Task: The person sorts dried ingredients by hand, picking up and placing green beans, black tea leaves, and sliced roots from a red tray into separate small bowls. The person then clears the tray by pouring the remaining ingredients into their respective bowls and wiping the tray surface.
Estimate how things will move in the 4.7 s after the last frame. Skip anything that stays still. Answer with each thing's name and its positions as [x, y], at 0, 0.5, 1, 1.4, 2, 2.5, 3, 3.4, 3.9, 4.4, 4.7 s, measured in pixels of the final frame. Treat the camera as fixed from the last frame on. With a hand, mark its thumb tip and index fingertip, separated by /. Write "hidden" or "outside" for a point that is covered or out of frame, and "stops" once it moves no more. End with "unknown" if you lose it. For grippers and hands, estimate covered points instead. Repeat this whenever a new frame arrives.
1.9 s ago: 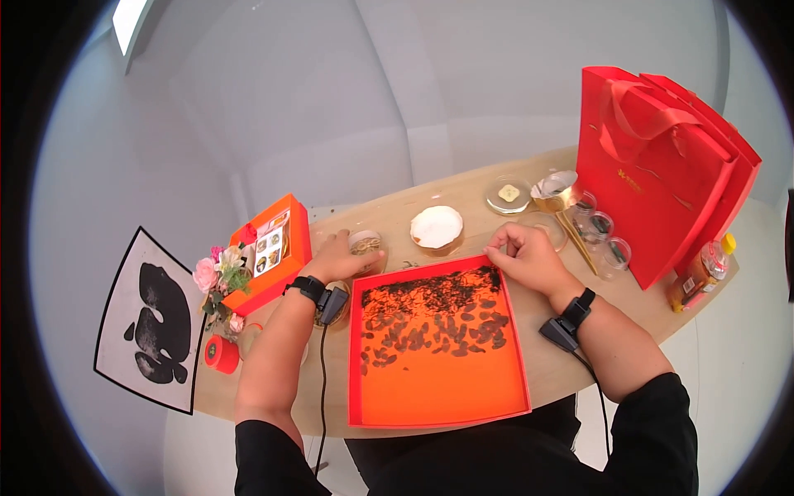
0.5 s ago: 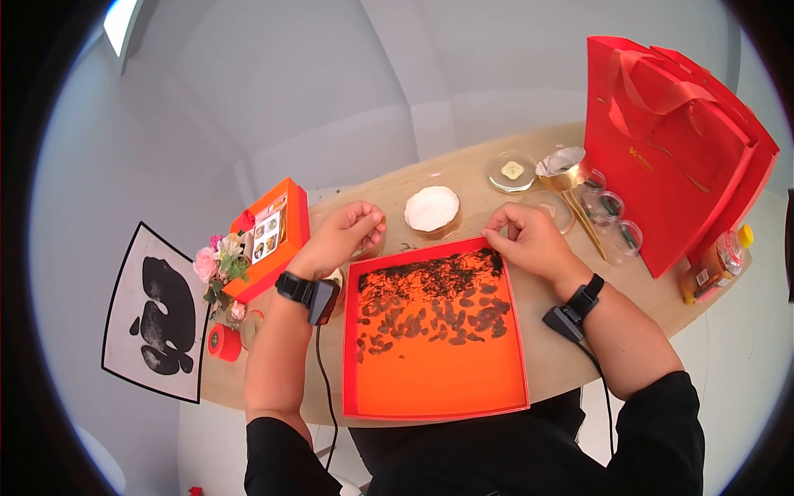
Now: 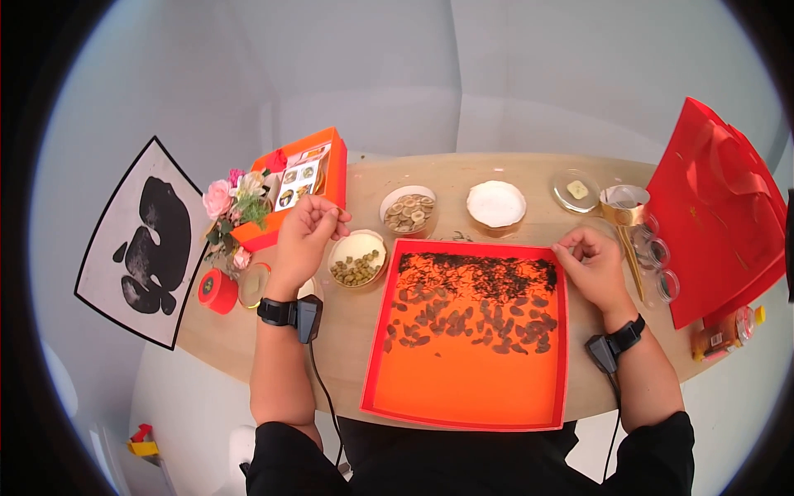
gold bowl for sliced roots: [408, 212] [408, 212] [408, 212] [408, 212] [408, 212] [408, 212] [423, 195] [467, 278] [437, 303] [436, 339] [424, 347]
pile of round sliced roots: [408, 213] [408, 213] [408, 213] [408, 213] [408, 213] [408, 213] [426, 194] [470, 281] [433, 305] [432, 344] [415, 366]
left hand: [335, 210]/[338, 213] [400, 283]/[405, 279] [382, 274]/[378, 221] [370, 285]/[354, 224] [366, 272]/[339, 214] [416, 232]/[384, 193] [434, 229]/[414, 167] [453, 329]/[482, 230] [410, 345]/[438, 258] [358, 233]/[366, 218] [352, 230]/[360, 232]

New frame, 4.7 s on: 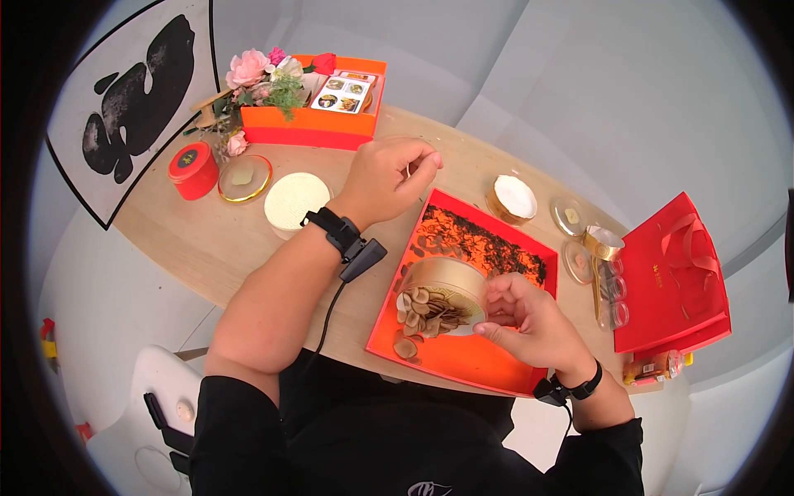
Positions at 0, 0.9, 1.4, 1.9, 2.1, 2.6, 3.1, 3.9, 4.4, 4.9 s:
gold bowl for sliced roots: [444, 296] [496, 318] [543, 345] [551, 345] [545, 338] [515, 317] [503, 258] [444, 165] stops
pile of round sliced roots: [428, 314] [436, 341] [442, 354] [448, 356] [448, 356] [448, 356] [448, 356] [448, 356] [428, 356] [431, 353]
left hand: [431, 159]/[433, 164] [433, 165]/[432, 170] [435, 169]/[433, 173] [432, 169]/[431, 174] [434, 167]/[432, 173] [436, 165]/[435, 171] [426, 155]/[427, 163] [400, 134]/[405, 146] [411, 141]/[415, 152] [423, 155]/[423, 166]
right hand: [479, 328]/[483, 300] [523, 351]/[533, 321] [560, 371]/[570, 340] [568, 370]/[581, 338] [562, 366]/[573, 332] [545, 345]/[552, 311] [541, 280]/[541, 247] [469, 170]/[464, 177] [464, 359]/[453, 349] [488, 362]/[472, 349]

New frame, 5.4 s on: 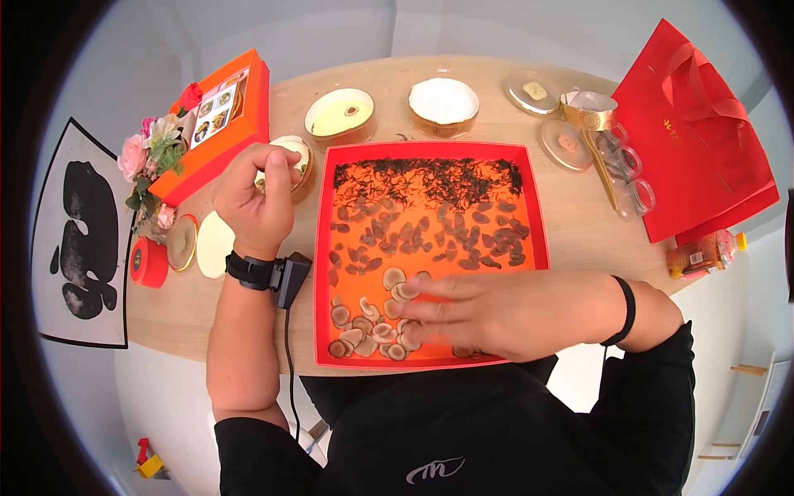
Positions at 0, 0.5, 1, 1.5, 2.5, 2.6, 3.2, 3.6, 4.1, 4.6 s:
pile of round sliced roots: [391, 322] [407, 323] [413, 323] [421, 322] [413, 318] [415, 318] [424, 317] stops
left hand: [276, 151]/[287, 159] [278, 153]/[291, 160] [280, 153]/[293, 158] [281, 155]/[294, 160] [288, 156]/[298, 163] stops
right hand: [467, 345]/[415, 324] [496, 343]/[470, 333] [504, 339]/[497, 327] [504, 323]/[496, 312] [498, 342]/[497, 330] [502, 338]/[499, 327] [513, 319]/[513, 307] [526, 329]/[526, 320] [523, 328]/[522, 327] [510, 336]/[511, 324]

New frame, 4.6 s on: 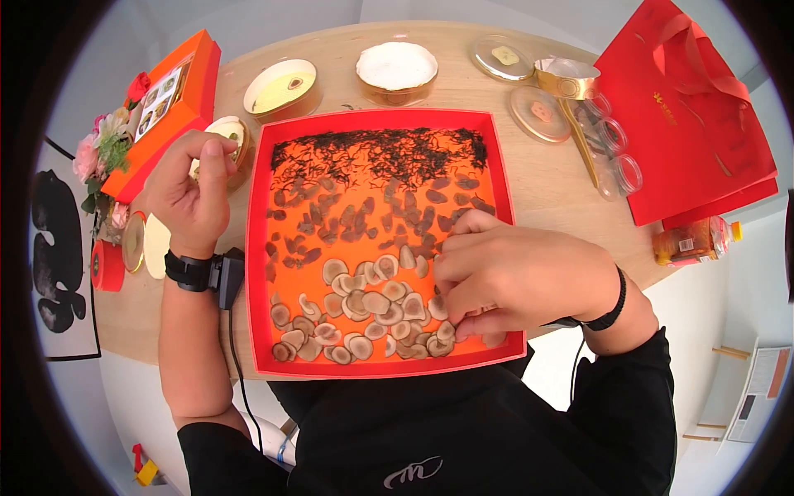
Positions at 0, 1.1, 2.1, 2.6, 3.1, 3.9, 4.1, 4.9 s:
pile of round sliced roots: [376, 311] [406, 313] [400, 311] [400, 312] [416, 322] [412, 326] [414, 327] [421, 321]
left hand: [213, 141]/[224, 147] [312, 348]/[317, 332] [312, 319]/[323, 303] [320, 331]/[335, 311] [354, 326]/[368, 308] [361, 343]/[378, 319] [364, 346]/[388, 317] [373, 357]/[408, 307]
right hand: [472, 337]/[474, 324] [454, 245]/[459, 235] [459, 239]/[461, 236] [455, 242]/[461, 236] [460, 304]/[450, 292] [463, 326]/[435, 313] [464, 324]/[441, 312] [458, 308]/[445, 294]

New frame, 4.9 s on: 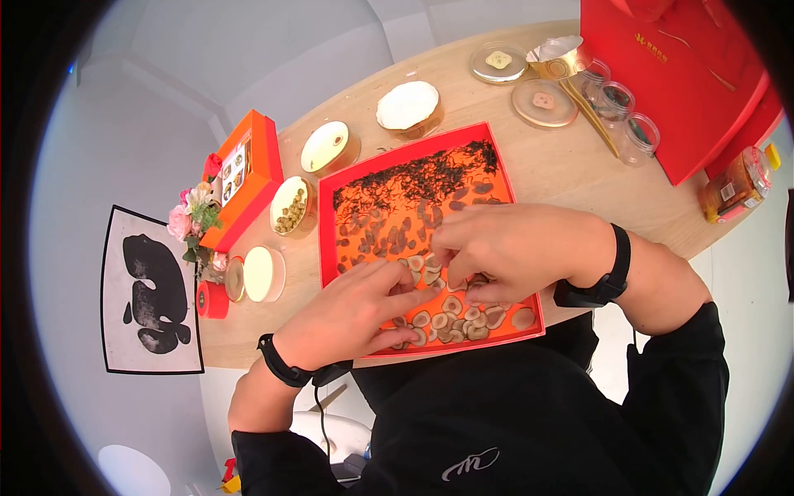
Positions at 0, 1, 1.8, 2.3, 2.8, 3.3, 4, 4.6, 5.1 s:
pile of round sliced roots: [447, 308] [439, 298] [432, 285] [456, 297] [458, 293] [457, 292] [440, 296] [443, 296] [450, 295]
left hand: [412, 340]/[434, 297] [416, 341]/[438, 326] [425, 342]/[448, 333] [424, 336]/[451, 326] [413, 336]/[444, 318] [426, 344]/[461, 339] [391, 324]/[411, 305] [402, 335]/[424, 303] [413, 328]/[442, 288]
right hand: [477, 295]/[465, 284] [486, 311]/[479, 313] [491, 334]/[487, 333] [466, 255]/[475, 253] [482, 266]/[484, 258] [481, 264]/[483, 253] [485, 278]/[486, 263] [487, 277]/[487, 267] [487, 263]/[487, 256]

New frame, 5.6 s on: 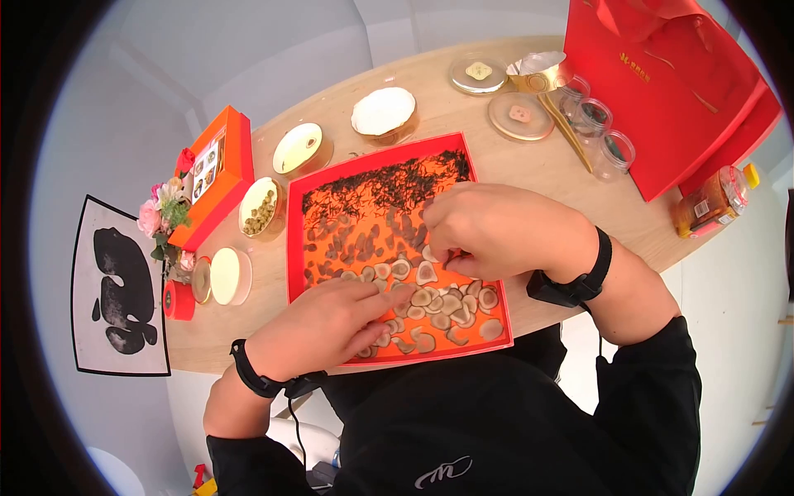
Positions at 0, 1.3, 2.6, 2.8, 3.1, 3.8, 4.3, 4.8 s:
pile of round sliced roots: [422, 303] [420, 301] [417, 306] [415, 304] [412, 304] [408, 306] [403, 305] [393, 307]
left hand: [383, 334]/[411, 292] [388, 337]/[413, 312] [389, 338]/[415, 297] [379, 336]/[405, 290] [378, 331]/[401, 283] [365, 334]/[392, 287] [358, 339]/[377, 294] [348, 341]/[359, 302]
right hand: [458, 264]/[457, 256] [459, 286]/[457, 282] [451, 305]/[441, 294] [456, 303]/[445, 291] [451, 292]/[436, 275] [446, 293]/[434, 285] [447, 292]/[442, 287] [450, 304]/[453, 297]

